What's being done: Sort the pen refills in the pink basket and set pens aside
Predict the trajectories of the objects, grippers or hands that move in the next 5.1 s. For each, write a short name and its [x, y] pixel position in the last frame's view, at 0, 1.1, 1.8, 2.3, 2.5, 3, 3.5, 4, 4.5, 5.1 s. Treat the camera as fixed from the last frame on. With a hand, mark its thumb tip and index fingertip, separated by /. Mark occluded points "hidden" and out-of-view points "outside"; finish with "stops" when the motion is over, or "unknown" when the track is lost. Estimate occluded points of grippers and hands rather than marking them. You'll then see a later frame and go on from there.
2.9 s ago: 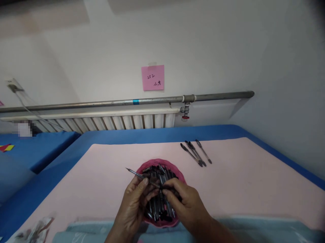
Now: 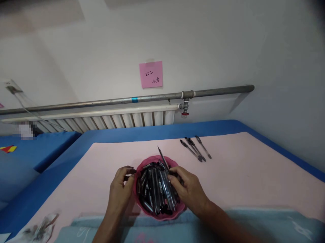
clear pen with black grip: [167, 165] [165, 167] [160, 173] [157, 175] [156, 177] [152, 183] [154, 187] [165, 167] [166, 167] [154, 179]
left hand: [133, 172]/[135, 171] [140, 170]/[143, 166] [136, 169]/[136, 166] [135, 171]/[135, 169] [136, 173]/[138, 171] [135, 171]/[134, 169] [143, 175]/[141, 177] [129, 168]/[129, 168] [146, 186]/[151, 179] [131, 171]/[129, 170]
right hand: [170, 174]/[167, 175] [169, 176]/[167, 175] [168, 178]/[162, 176] [169, 179]/[164, 178] [169, 180]/[164, 179] [162, 189]/[157, 189] [160, 193]/[156, 194] [169, 175]/[164, 172] [170, 173]/[166, 171] [164, 185]/[159, 184]

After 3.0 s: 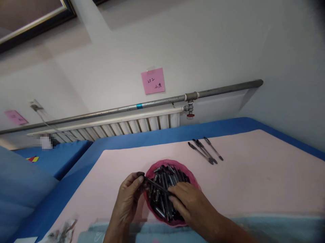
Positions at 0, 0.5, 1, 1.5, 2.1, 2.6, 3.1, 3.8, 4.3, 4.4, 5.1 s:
clear pen with black grip: [162, 188] [164, 192] [173, 172] [174, 171] [164, 184] [163, 187] [163, 190] stops
left hand: [144, 176]/[143, 174] [152, 180]/[151, 183] [138, 174]/[138, 174] [156, 191]/[161, 184] [140, 176]/[138, 176] [144, 180]/[143, 179] [145, 179]/[143, 176] [146, 176]/[145, 172] [146, 176]/[145, 185] [147, 178]/[145, 187] [147, 178]/[144, 189]
right hand: [172, 194]/[167, 194] [171, 198]/[166, 200] [178, 179]/[173, 177] [179, 177]/[175, 175] [174, 190]/[169, 189] [174, 190]/[170, 191] [172, 194]/[168, 196] [172, 194]/[166, 195] [172, 194]/[167, 195] stops

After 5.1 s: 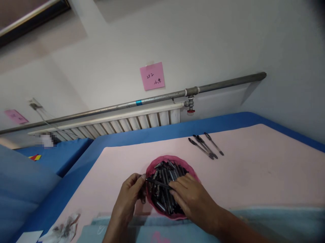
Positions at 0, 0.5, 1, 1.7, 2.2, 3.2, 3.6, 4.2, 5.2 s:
clear pen with black grip: [165, 186] [165, 186] [168, 175] [165, 184] [163, 182] [203, 149] hidden hidden hidden
clear pen cap with black clip: hidden hidden hidden [135, 168] [145, 170] [192, 141] hidden hidden hidden
left hand: [147, 174]/[145, 184] [148, 175]/[147, 183] [150, 184]/[148, 181] [137, 171]/[135, 171] [151, 173]/[147, 174] [152, 174]/[151, 175] [163, 188]/[166, 190] [165, 187]/[166, 187] [147, 172]/[144, 175]
right hand: [173, 189]/[169, 191] [173, 187]/[171, 192] [177, 178]/[172, 180] [173, 189]/[169, 189] [173, 188]/[168, 189] [205, 151]/[205, 152] [191, 158]/[192, 163] [181, 185]/[180, 185] [178, 185]/[171, 182]

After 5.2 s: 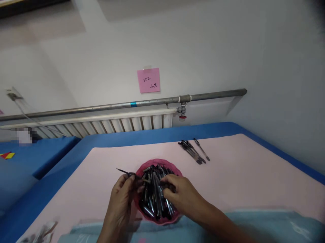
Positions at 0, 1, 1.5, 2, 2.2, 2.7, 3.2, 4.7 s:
thin black pen refill: [133, 175] [130, 175] [130, 175] [137, 176] [150, 182] [165, 174] [165, 173] [154, 184]
clear pen barrel: [162, 186] [156, 186] [156, 187] [157, 187] [157, 186] [166, 175] [165, 175] [155, 184]
left hand: [137, 175]/[134, 177] [133, 172]/[131, 177] [133, 173]/[131, 177] [141, 176]/[140, 180] [146, 180]/[149, 179] [135, 180]/[136, 179] [147, 190]/[151, 185] [139, 178]/[137, 174]
right hand: [167, 188]/[160, 185] [162, 190]/[161, 195] [162, 190]/[161, 195] [161, 191]/[158, 192] [160, 190]/[155, 189] [167, 175]/[162, 169] [167, 177]/[162, 169] [164, 189]/[155, 185]

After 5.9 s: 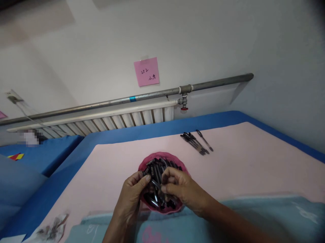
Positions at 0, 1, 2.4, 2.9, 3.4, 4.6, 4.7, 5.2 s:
thin black pen refill: hidden [142, 172] [145, 174] [144, 174] [144, 174] [145, 176] [145, 176] [149, 179]
clear pen barrel: hidden [145, 175] [151, 174] [150, 174] [150, 174] [150, 178] [150, 178] [153, 182]
left hand: [151, 175]/[150, 181] [141, 169]/[140, 159] [145, 172]/[142, 170] [145, 171]/[140, 171] [147, 172]/[143, 172] [146, 172]/[144, 172] [146, 172]/[144, 172] [151, 176]/[150, 175]
right hand: [163, 188]/[165, 182] [185, 186]/[183, 185] [168, 172]/[169, 169] [165, 174]/[167, 172] [166, 173]/[163, 173] [163, 178]/[168, 189] [162, 181]/[165, 187] [160, 190]/[159, 190]

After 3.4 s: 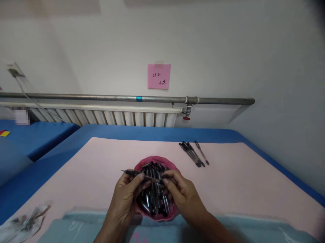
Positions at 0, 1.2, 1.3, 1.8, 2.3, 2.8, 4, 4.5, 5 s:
thin black pen refill: [141, 175] [142, 177] [142, 178] [146, 181] [160, 169] [165, 164] [161, 168] [160, 168] [154, 175]
clear pen barrel: [147, 177] [147, 180] [147, 180] [149, 185] [161, 171] [166, 166] [162, 169] [162, 170] [155, 176]
left hand: [144, 174]/[140, 173] [144, 174]/[142, 174] [144, 173]/[141, 174] [149, 178]/[147, 178] [131, 167]/[131, 167] [130, 175]/[133, 173] [135, 180]/[138, 178] [134, 182]/[139, 177] [132, 168]/[129, 168]
right hand: [164, 179]/[161, 178] [160, 183]/[164, 195] [158, 186]/[161, 192] [155, 195]/[154, 194] [165, 178]/[162, 180] [169, 172]/[166, 174] [166, 176]/[163, 176] [165, 176]/[162, 177] [164, 182]/[159, 182]

